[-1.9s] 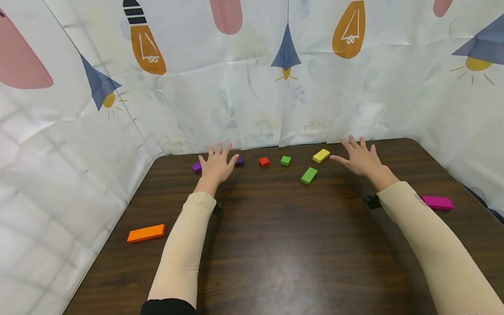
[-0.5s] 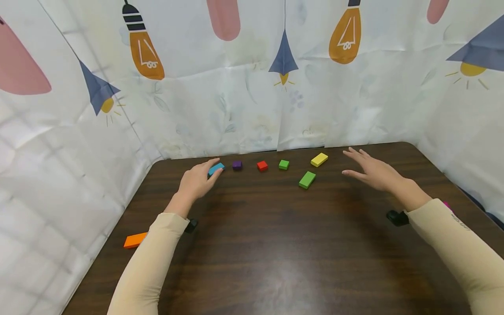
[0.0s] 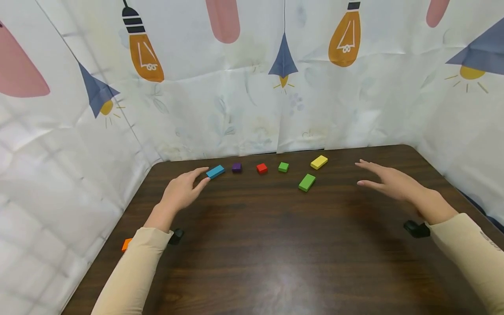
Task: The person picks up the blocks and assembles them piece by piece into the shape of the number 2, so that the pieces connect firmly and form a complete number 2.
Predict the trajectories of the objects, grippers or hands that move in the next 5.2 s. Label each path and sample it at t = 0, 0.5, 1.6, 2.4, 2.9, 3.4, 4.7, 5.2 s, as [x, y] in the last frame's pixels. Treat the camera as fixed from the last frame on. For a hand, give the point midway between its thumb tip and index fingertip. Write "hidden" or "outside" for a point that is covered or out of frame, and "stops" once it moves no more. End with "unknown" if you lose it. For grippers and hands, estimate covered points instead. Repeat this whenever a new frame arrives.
long orange block: [140, 242] [140, 242] [140, 242] [140, 242] [144, 240] [144, 240] [180, 217] [194, 213]
magenta block: [435, 210] [435, 210] [435, 210] [435, 210] [433, 209] [433, 208] [413, 203] [401, 201]
left hand: [199, 174] [183, 182] [148, 209] [137, 234] [135, 243] [137, 245] [176, 220] [191, 216]
right hand: [353, 174] [367, 181] [405, 192] [420, 206] [423, 210] [423, 211] [400, 205] [387, 204]

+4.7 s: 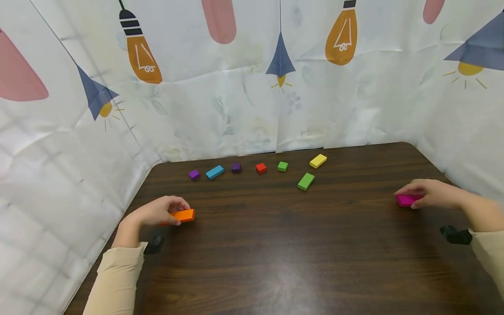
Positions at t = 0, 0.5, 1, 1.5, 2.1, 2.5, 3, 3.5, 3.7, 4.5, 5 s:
long orange block: [179, 217] [193, 213] [203, 212] [211, 211] [218, 212] [226, 212] [232, 212] [237, 218] [240, 220] [250, 230] [255, 235]
magenta block: [411, 200] [399, 199] [382, 200] [368, 199] [354, 203] [346, 205] [336, 209] [330, 213] [327, 216] [319, 225] [315, 227]
left hand: [175, 220] [190, 216] [201, 214] [209, 214] [216, 214] [224, 215] [230, 216] [235, 221] [237, 224] [247, 234] [251, 239]
right hand: [398, 203] [386, 202] [368, 202] [354, 204] [340, 207] [332, 209] [322, 213] [317, 218] [314, 221] [308, 230] [304, 233]

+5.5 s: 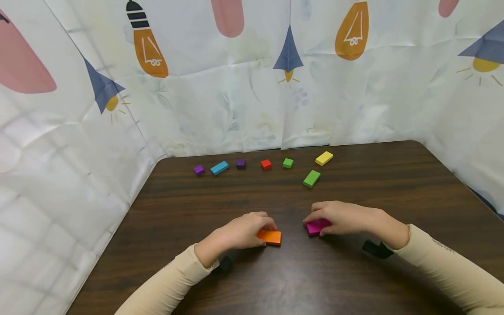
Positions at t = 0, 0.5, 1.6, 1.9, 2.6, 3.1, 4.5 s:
long orange block: [265, 237] [268, 235] [270, 234] [269, 235] [271, 234] stops
magenta block: [318, 227] [315, 228] [312, 230] [312, 230] [306, 231] stops

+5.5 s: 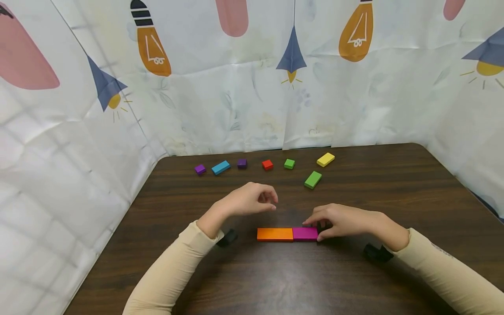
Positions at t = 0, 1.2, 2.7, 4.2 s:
long green block: [313, 179] [313, 179] [312, 180] [291, 187]
left hand: [268, 209] [297, 178] [305, 180] [282, 188]

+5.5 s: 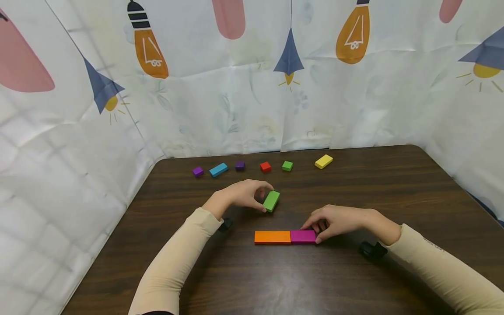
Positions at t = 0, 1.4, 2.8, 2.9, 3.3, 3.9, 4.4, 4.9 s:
long green block: [272, 201] [267, 215] [267, 218] stops
left hand: [262, 202] [257, 216] stops

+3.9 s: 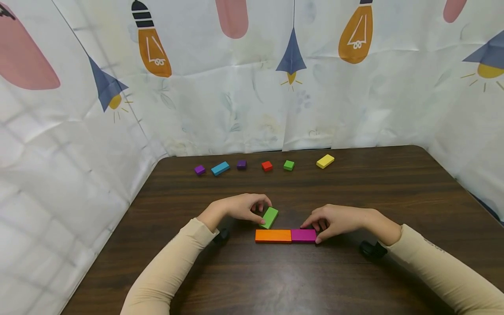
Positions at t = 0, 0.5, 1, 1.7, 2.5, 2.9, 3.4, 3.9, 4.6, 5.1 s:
right hand: [303, 239] [302, 239] [304, 239] [308, 224] [312, 179] [316, 167] [320, 161] stops

